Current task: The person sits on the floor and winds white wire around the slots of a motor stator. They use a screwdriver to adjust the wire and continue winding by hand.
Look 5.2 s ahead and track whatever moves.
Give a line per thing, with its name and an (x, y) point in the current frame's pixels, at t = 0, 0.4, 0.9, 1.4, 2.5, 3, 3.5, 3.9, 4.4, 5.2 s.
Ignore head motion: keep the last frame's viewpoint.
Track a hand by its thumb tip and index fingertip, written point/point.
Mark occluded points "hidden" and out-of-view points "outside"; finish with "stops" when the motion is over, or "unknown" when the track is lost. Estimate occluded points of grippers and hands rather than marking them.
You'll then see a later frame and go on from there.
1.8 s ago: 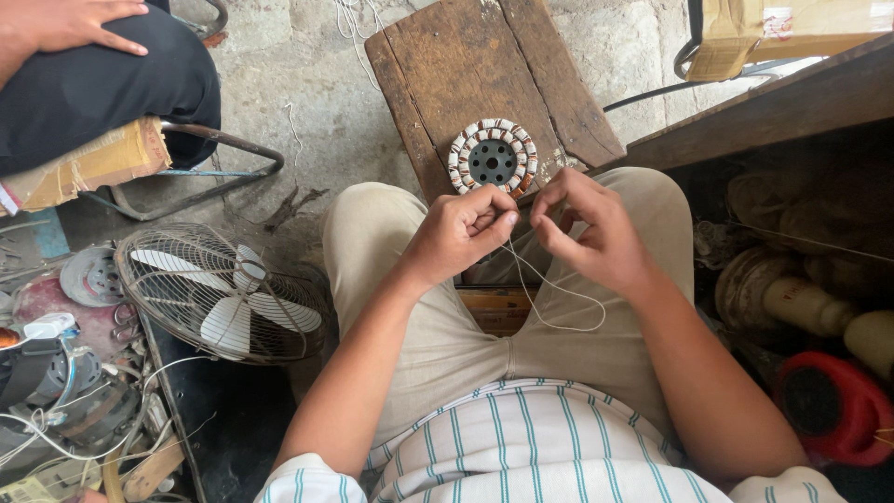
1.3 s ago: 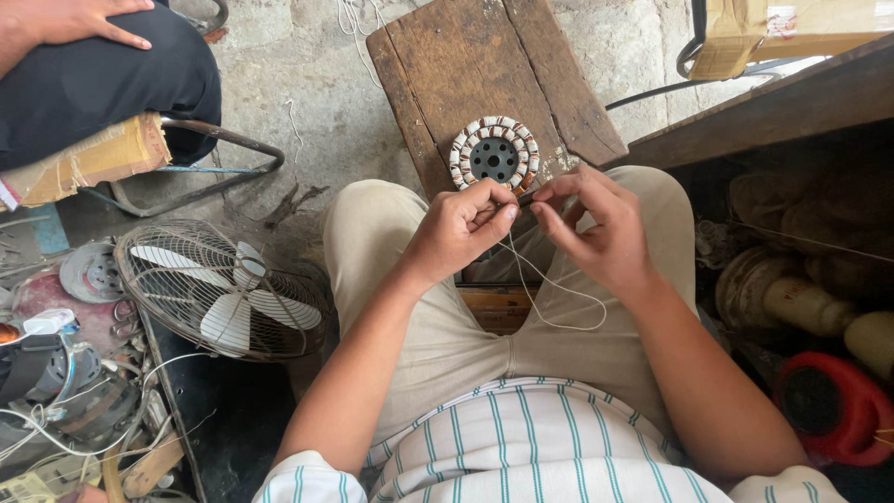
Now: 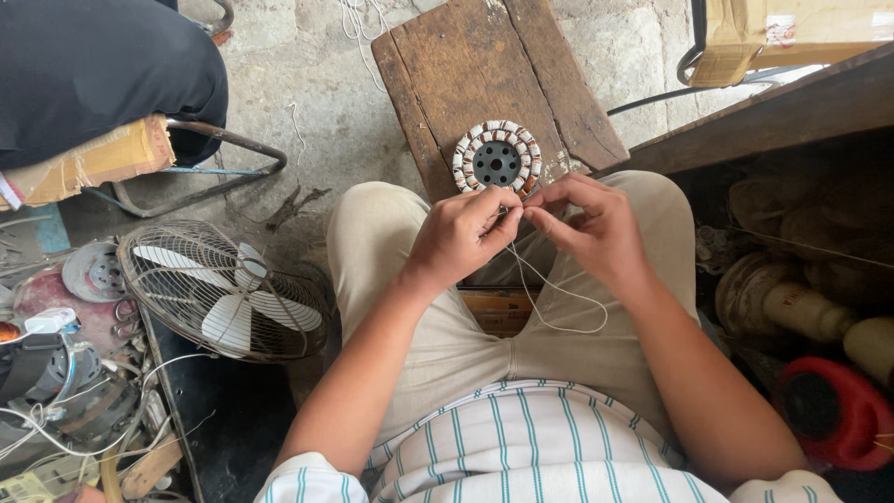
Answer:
white winding thread: (562, 291) (562, 291) (540, 247) (516, 250) (514, 222) (502, 226) (504, 241) (507, 254) (508, 253) (516, 251)
left hand: (519, 213)/(509, 208) (524, 211)/(515, 203) (498, 273)/(479, 266) (425, 300)/(414, 294) (508, 196)/(508, 180) (511, 206)/(513, 194) (513, 207)/(511, 204) (515, 220)/(516, 208) (507, 222)/(508, 212) (494, 223)/(498, 216)
right hand: (533, 214)/(530, 204) (542, 204)/(543, 199) (773, 150)/(774, 145) (804, 110)/(770, 124) (541, 197)/(530, 177) (534, 207)/(523, 194) (530, 224)/(526, 209) (529, 238)/(526, 221) (520, 243)/(523, 225) (516, 232)/(518, 224)

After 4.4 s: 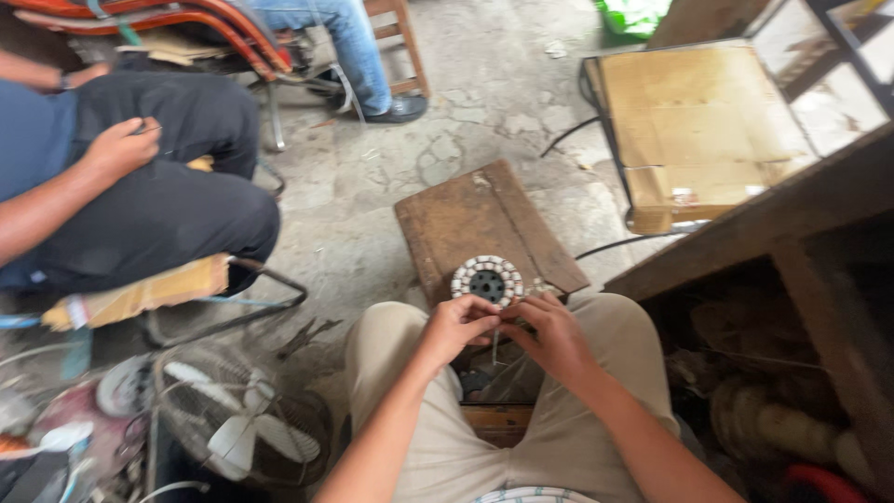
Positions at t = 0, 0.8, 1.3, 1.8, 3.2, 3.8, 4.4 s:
right hand: (504, 331)/(505, 316) (501, 323)/(502, 317) (499, 316)/(499, 316) (499, 314)/(502, 314) (498, 316)/(502, 313) (509, 318)/(512, 309) (518, 303)/(517, 299)

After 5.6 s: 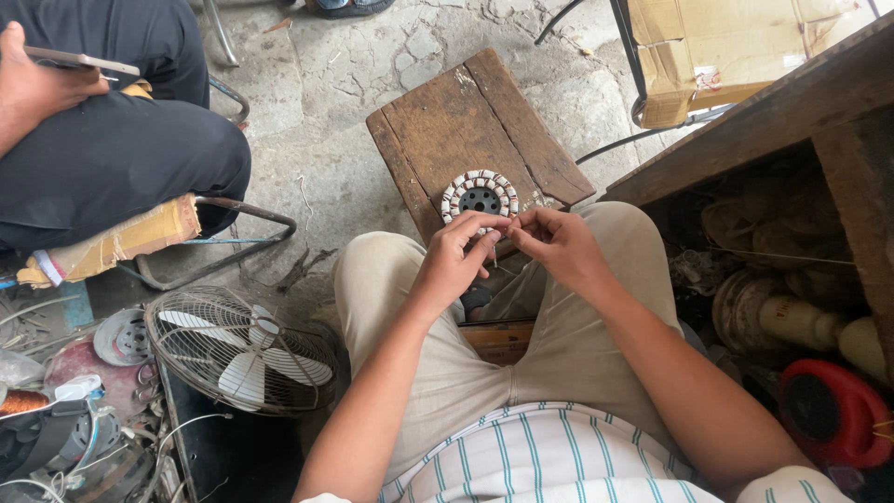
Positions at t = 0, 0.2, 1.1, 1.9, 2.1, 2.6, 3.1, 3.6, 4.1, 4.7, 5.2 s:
white winding thread: (496, 257) (495, 258) (496, 267) (491, 266) (490, 281) (490, 261) stops
left hand: (498, 235)/(508, 222) (497, 236)/(502, 224) (502, 237)/(508, 222) (497, 242)/(494, 233) (498, 250)/(496, 242) (502, 239)/(496, 231) (494, 235)/(485, 227) (497, 240)/(488, 234) (498, 242)/(485, 229) (495, 245)/(472, 236) (485, 232)/(478, 221)
right hand: (514, 233)/(513, 235) (512, 234)/(511, 235) (514, 232)/(512, 233) (510, 238)/(510, 236) (511, 243)/(509, 245) (510, 239)/(514, 232) (507, 241)/(509, 238) (510, 237)/(512, 230) (509, 236)/(508, 236) (502, 247)/(502, 246) (518, 233)/(514, 235)

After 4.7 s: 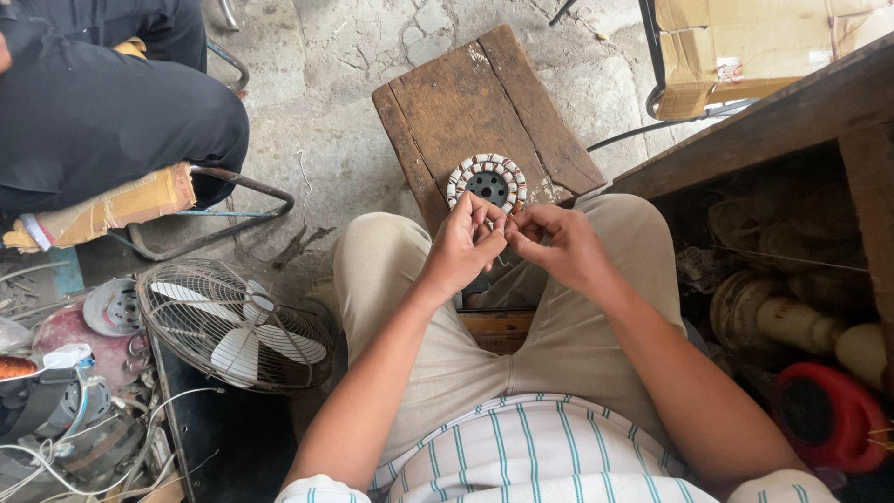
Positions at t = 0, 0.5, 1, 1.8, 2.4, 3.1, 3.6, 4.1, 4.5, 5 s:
white winding thread: (500, 258) (498, 252) (504, 244) (506, 259) (526, 289) (473, 270) (501, 274) (442, 283) (433, 271) (425, 263)
green-handled screwdriver: hidden hidden hidden outside outside outside outside (619, 58) (516, 82) (516, 96)
left hand: (504, 235)/(481, 225) (494, 221)/(488, 209) (507, 233)/(502, 227) (497, 230)/(496, 216) (527, 254)/(523, 228) (458, 209)/(456, 204) (427, 178)/(422, 168) (475, 180)/(473, 173) (468, 171)/(466, 172) (460, 175)/(475, 172)
right hand: (511, 237)/(511, 236) (528, 223)/(524, 225) (520, 234)/(519, 234) (520, 221)/(514, 220) (538, 241)/(526, 235) outside outside (643, 25)/(616, 17) (549, 60)/(523, 113) (547, 62)/(539, 109)

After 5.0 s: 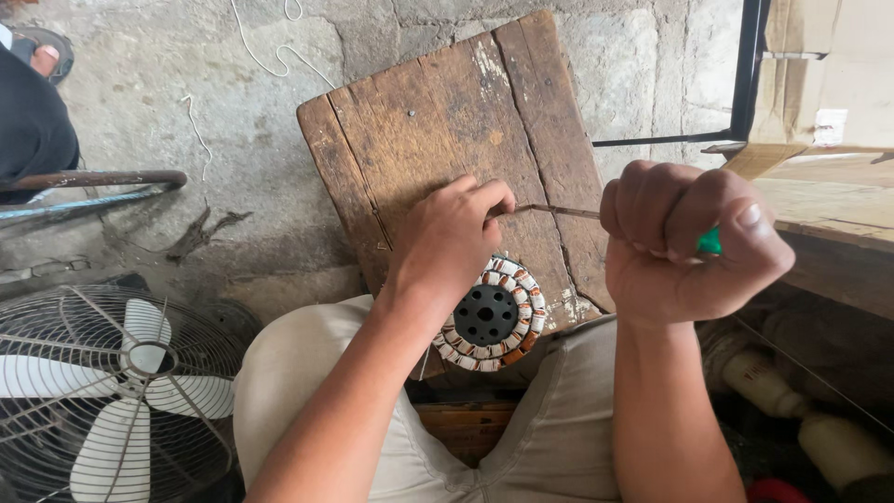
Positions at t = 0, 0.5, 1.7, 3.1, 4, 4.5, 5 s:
white winding thread: (425, 363) (425, 374) (419, 380) (431, 361) (445, 366) (520, 434) (554, 426)
green-handled screwdriver: (657, 229) (626, 235) (621, 215) hidden outside outside outside
left hand: (483, 222)/(504, 218) (481, 221)/(499, 215) (481, 222)/(495, 212) (462, 204)/(457, 223) (537, 217)/(526, 207) (616, 281)/(599, 262) (604, 341)/(593, 324)
right hand: (754, 209)/(683, 252) (706, 221)/(651, 260) (696, 185)/(645, 244) (502, 215)/(495, 241) outside outside outside

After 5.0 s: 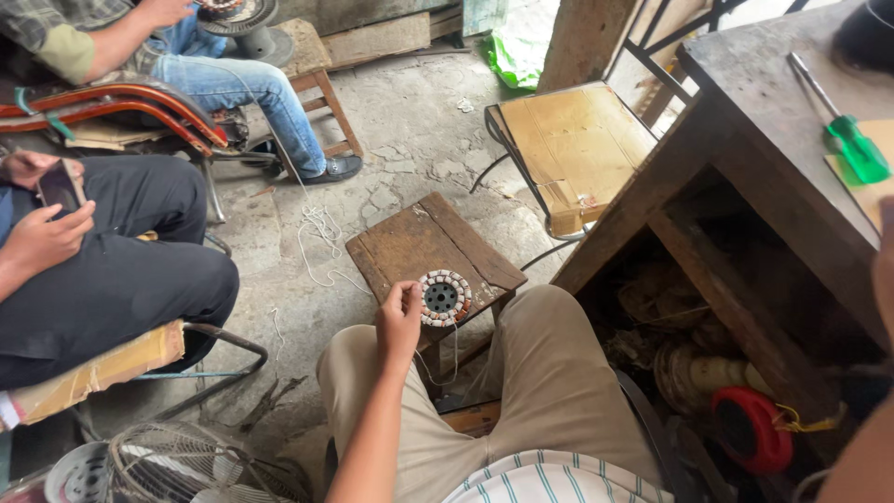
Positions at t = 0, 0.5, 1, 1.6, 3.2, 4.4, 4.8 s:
white winding thread: (447, 370) (411, 354) (413, 348) (412, 354) (398, 343) (396, 325) (392, 327)
left hand: (418, 286)/(418, 288) (347, 305)/(348, 307) (349, 302)/(349, 304) (348, 305)/(349, 307) (382, 290)/(385, 286) (385, 295)/(380, 291) (385, 295)/(383, 295)
right hand: (875, 216)/(873, 223) (792, 246)/outside (775, 226)/(813, 161) (770, 239)/(791, 162) (534, 314)/(518, 289) (412, 277)/(410, 283) (417, 268)/(419, 278)

